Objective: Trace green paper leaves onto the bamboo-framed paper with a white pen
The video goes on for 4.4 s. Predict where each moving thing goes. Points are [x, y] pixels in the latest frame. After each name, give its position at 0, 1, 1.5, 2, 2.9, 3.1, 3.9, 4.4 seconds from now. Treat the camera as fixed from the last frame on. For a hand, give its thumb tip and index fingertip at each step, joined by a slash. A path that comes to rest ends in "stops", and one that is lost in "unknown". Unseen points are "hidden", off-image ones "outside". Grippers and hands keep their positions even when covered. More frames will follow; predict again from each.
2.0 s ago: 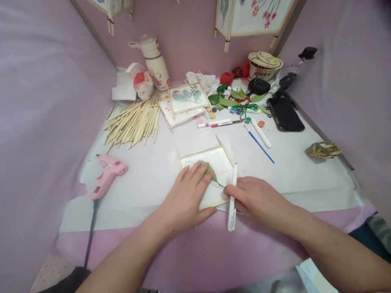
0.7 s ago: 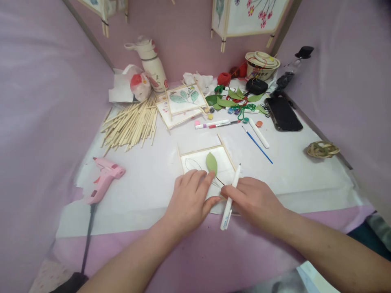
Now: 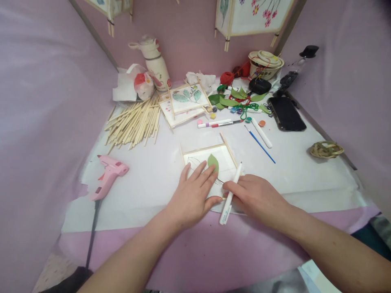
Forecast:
white pen: [231, 194] [240, 204] [239, 205] [240, 205] [240, 199] [247, 186] [232, 167] [231, 163]
left hand: [222, 197]/[219, 174] [218, 190]/[219, 175] [219, 178]/[220, 173] [217, 177]/[218, 164] [218, 177]/[216, 167] [217, 179]/[216, 170] [236, 187]/[225, 166] [251, 186]/[224, 163]
right hand: [231, 192]/[231, 195] [229, 199]/[229, 198] [230, 199]/[233, 200] [230, 199]/[228, 198] [229, 197]/[229, 198] [232, 184]/[227, 181] [226, 169]/[214, 167] [225, 165]/[216, 165]

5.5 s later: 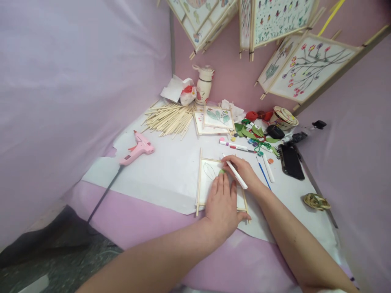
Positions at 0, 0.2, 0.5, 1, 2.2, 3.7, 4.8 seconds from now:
white pen: [236, 173] [234, 173] [231, 175] [228, 173] [229, 172] [239, 178] [227, 173]
left hand: [252, 214]/[234, 181] [250, 213]/[232, 180] [252, 217]/[234, 184] [252, 216]/[233, 186] [259, 243]/[243, 201] [258, 241]/[244, 200] [258, 237]/[243, 199]

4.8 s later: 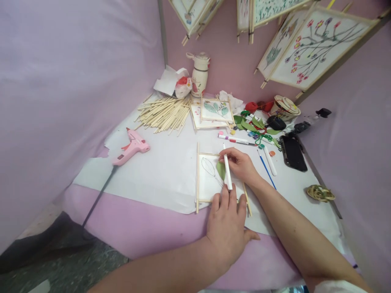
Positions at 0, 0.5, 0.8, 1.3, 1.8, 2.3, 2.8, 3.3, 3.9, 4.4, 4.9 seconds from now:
white pen: [227, 168] [229, 164] [252, 179] [240, 181] [239, 179] [247, 147] [237, 147] [243, 156] [240, 160] [252, 150] [234, 141]
left hand: [261, 234]/[244, 194] [262, 231]/[244, 193] [260, 230]/[244, 193] [239, 199]/[230, 185] [227, 187]/[225, 177] [246, 205]/[228, 173] [247, 203]/[230, 169] stops
right hand: [224, 160]/[220, 156] [223, 159]/[223, 153] [236, 170]/[227, 166] [228, 177]/[221, 172] [229, 176]/[222, 165] [229, 147]/[221, 151] [222, 154]/[224, 155] [228, 151]/[222, 149] [225, 154]/[220, 156] [234, 146]/[226, 141] [221, 153]/[223, 151]

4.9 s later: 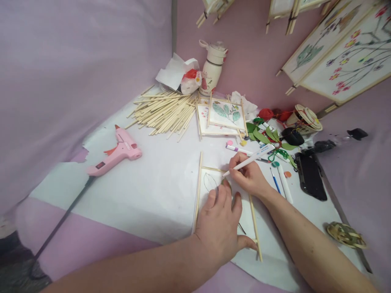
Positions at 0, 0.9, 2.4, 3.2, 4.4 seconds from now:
white pen: [249, 160] [247, 164] [250, 163] [246, 164] [254, 168]
green paper leaf: [226, 185] [227, 187] [227, 186] [228, 187] [230, 192]
right hand: [230, 171]/[233, 171] [230, 177]/[234, 175] [233, 174]/[238, 172] [233, 175]/[236, 173] [237, 175]/[238, 176]

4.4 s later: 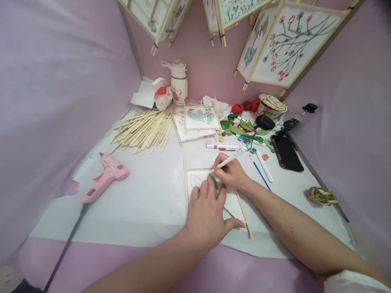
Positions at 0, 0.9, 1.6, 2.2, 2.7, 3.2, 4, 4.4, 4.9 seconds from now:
white pen: [229, 160] [230, 159] [229, 159] [228, 159] [229, 158] [230, 157] [241, 169] stops
left hand: [246, 222]/[225, 185] [245, 221]/[225, 185] [244, 220]/[222, 182] [243, 220]/[222, 183] [242, 220]/[222, 184] [243, 220]/[221, 189] [238, 215]/[219, 182] stops
right hand: [217, 170]/[218, 170] [217, 170]/[218, 170] [218, 170]/[219, 170] [219, 171]/[220, 171] [219, 172]/[222, 171] [221, 171]/[223, 170] [227, 176]/[225, 176] stops

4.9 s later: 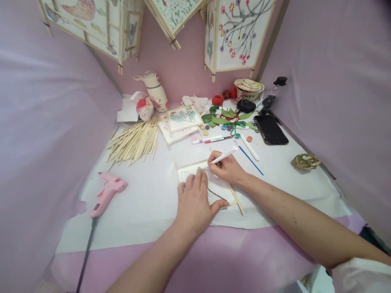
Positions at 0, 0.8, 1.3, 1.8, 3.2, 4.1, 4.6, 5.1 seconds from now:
white pen: [222, 157] [222, 157] [222, 156] [228, 158] [228, 163] [228, 164] [227, 165] [231, 170]
right hand: [211, 166]/[211, 167] [212, 167]/[212, 167] [213, 167]/[213, 168] [216, 165]/[216, 167] [215, 172]/[216, 174] [216, 174]/[217, 176] stops

